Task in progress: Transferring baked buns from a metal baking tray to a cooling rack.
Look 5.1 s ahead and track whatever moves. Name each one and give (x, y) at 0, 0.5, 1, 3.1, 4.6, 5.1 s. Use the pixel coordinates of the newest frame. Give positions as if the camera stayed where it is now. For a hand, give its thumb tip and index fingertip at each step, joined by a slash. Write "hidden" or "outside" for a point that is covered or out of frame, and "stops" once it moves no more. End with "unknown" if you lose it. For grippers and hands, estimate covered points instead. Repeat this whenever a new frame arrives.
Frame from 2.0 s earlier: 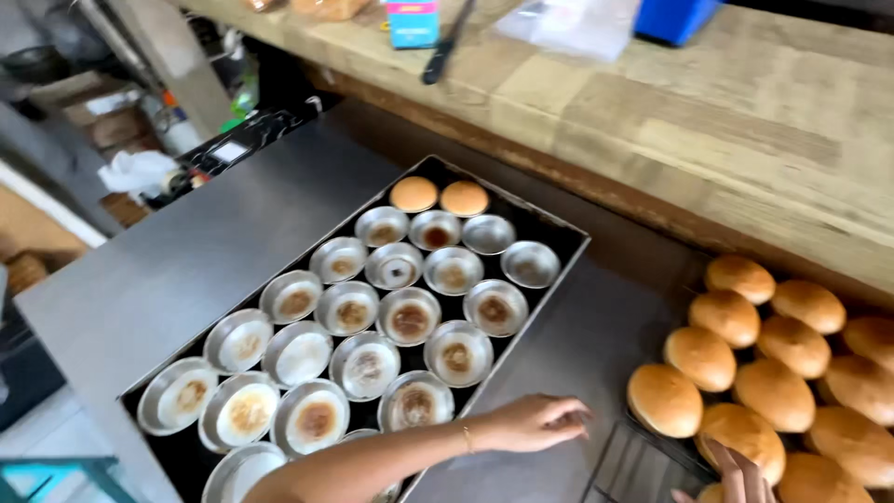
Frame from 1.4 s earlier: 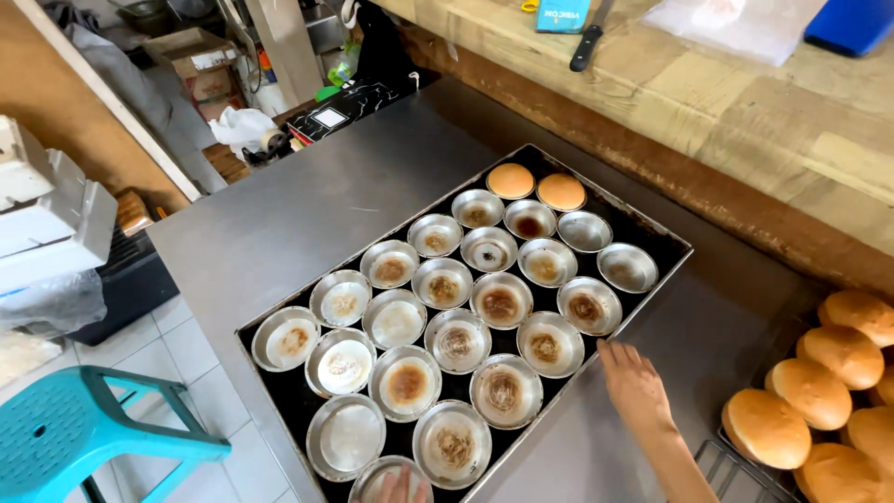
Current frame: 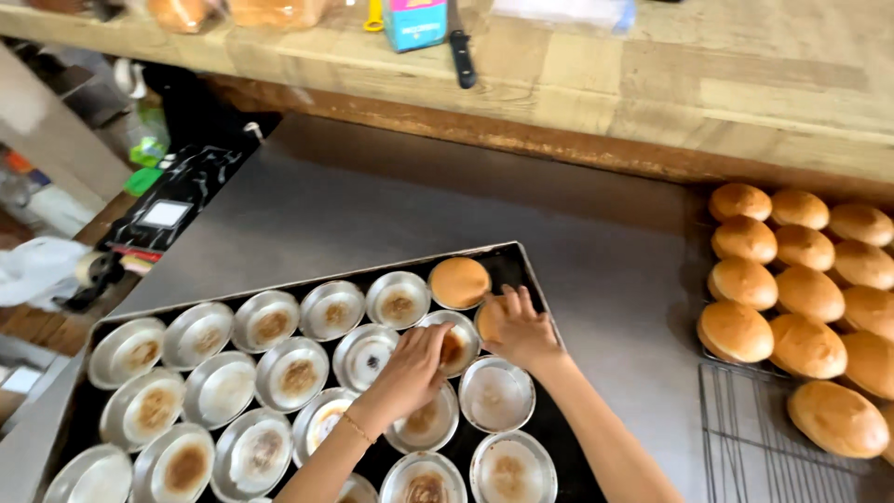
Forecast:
golden round bun: (494, 321) (485, 314) (511, 322) (431, 131) (647, 357) (647, 357)
left hand: (433, 372)/(452, 327) (452, 362)/(465, 306) (458, 355)/(478, 308) (451, 165)/(401, 132) (432, 296)/(419, 257) (430, 313)/(432, 263)
right hand: (487, 343)/(494, 293) (476, 336)/(478, 296) (499, 336)/(511, 313) (679, 446)/(665, 411) (581, 322)/(633, 283) (446, 301)/(450, 277)

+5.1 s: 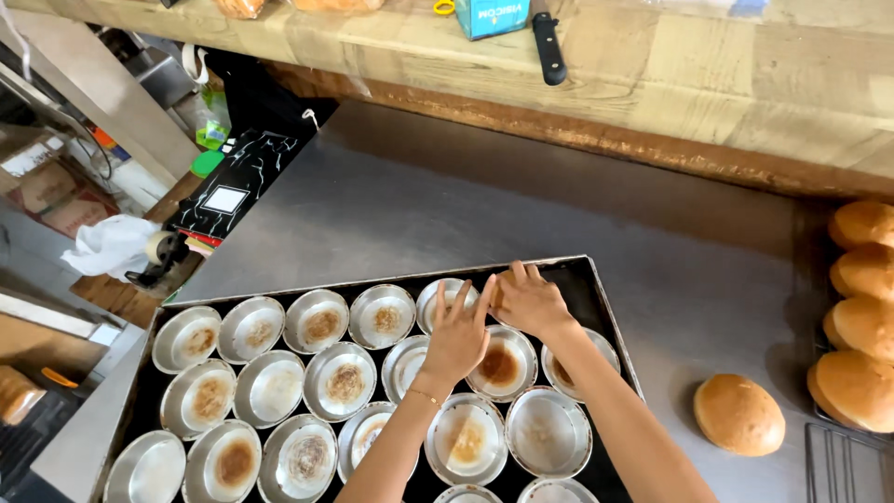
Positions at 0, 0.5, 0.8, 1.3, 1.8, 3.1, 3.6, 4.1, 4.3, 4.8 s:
golden round bun: (739, 414) (739, 414) (739, 414) (734, 421) (777, 496) hidden hidden outside outside hidden
golden round bun: (514, 296) (547, 294) (549, 345) (510, 497) outside hidden hidden (449, 386) (541, 481) outside
left hand: (482, 330)/(490, 277) (494, 333)/(504, 280) (532, 335)/(535, 296) (451, 499)/(518, 412) outside unknown
right hand: (498, 313)/(504, 286) (543, 291)/(552, 266) (621, 333)/(580, 299) (708, 454)/(770, 405) outside/(767, 469) unknown

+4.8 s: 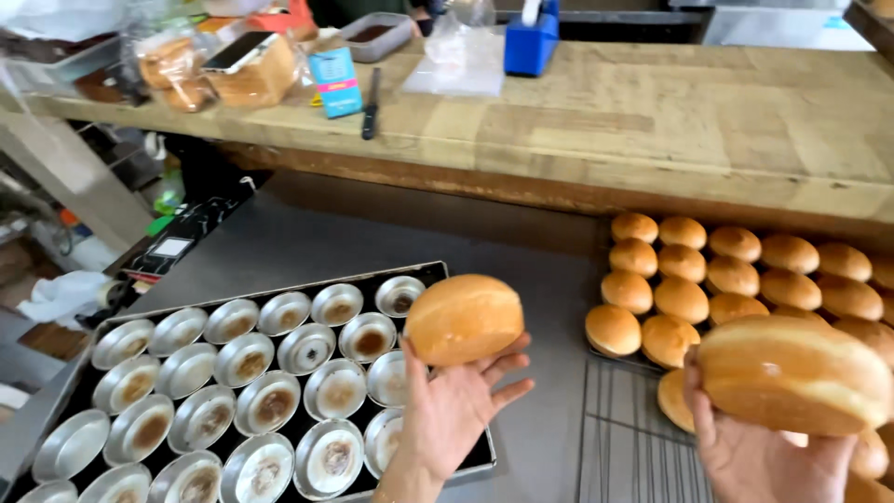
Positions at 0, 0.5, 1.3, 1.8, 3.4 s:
golden round bun: (793, 374) (810, 344) outside (754, 480) (690, 459)
golden round bun: (464, 320) (492, 292) (524, 253) (490, 434) outside
left hand: (405, 340)/(500, 322) (416, 298)/(537, 301) (459, 278)/(584, 274) (457, 440)/(494, 421) outside/(639, 478)
right hand: (849, 388)/(744, 337) (814, 362)/(707, 302) outside/(864, 288) (807, 498)/(764, 471) outside

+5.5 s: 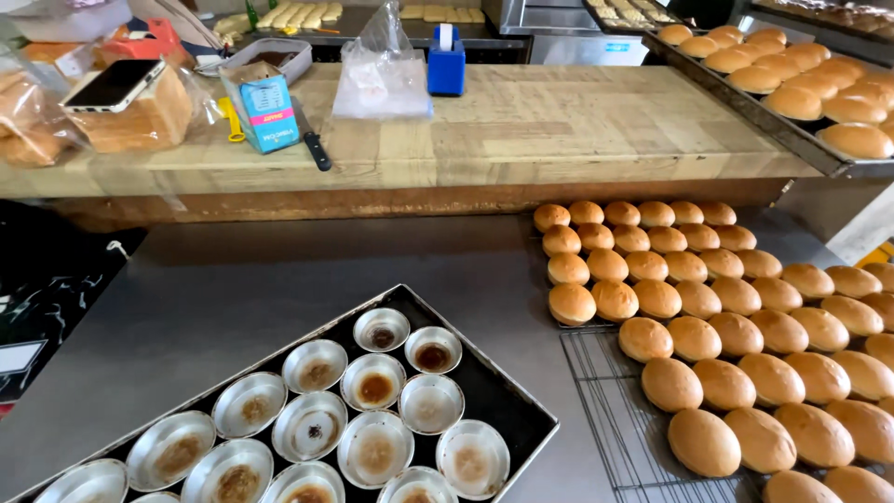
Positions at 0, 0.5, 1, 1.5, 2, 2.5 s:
black baking tray with empty round tins: (314, 433) (425, 406) (640, 354) (788, 282) (700, 124) (725, 113)

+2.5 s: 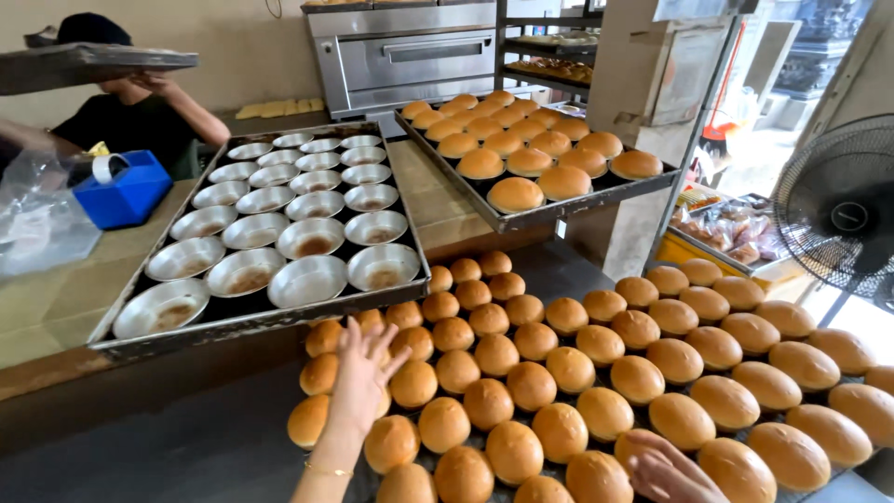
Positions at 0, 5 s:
black baking tray full of buns: (524, 147) outside
left hand: (352, 333)/(365, 321) outside
right hand: (653, 439)/(631, 421) outside

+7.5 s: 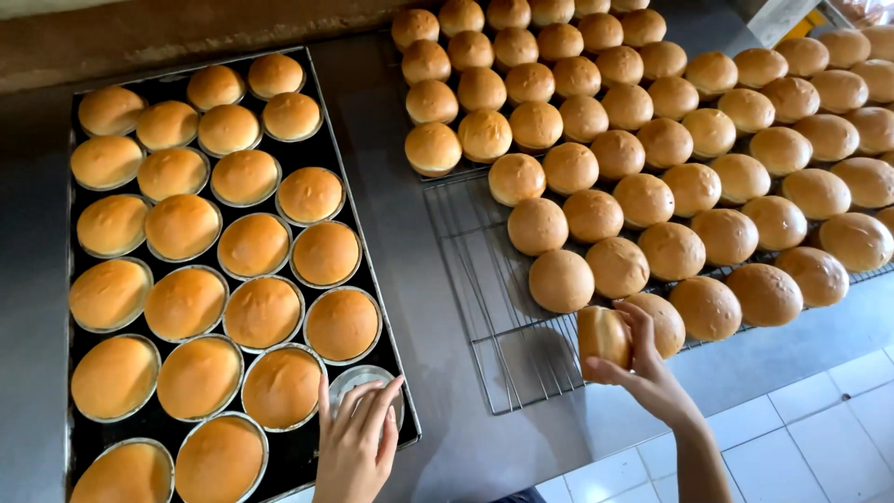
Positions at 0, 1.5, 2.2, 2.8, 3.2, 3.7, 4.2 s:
golden round bun: (603, 342) (565, 343) stops
golden round bun: (342, 324) (333, 330) (455, 192) stops
golden round bun: (282, 387) (282, 387) (282, 387) (274, 396) (299, 384) (328, 358) (473, 236)
left hand: (390, 417)/(397, 377) (304, 372)/(275, 316) (288, 396)/(278, 341) (220, 444)/(192, 403) (224, 454)/(183, 404) (229, 446)/(199, 399) (254, 420)/(235, 370)
right hand: (593, 360)/(618, 303) (327, 356)/(316, 318) (453, 218)/(446, 165) (272, 440)/(237, 401) (284, 435)/(250, 395) (317, 363)/(313, 325) (457, 261)/(471, 207)

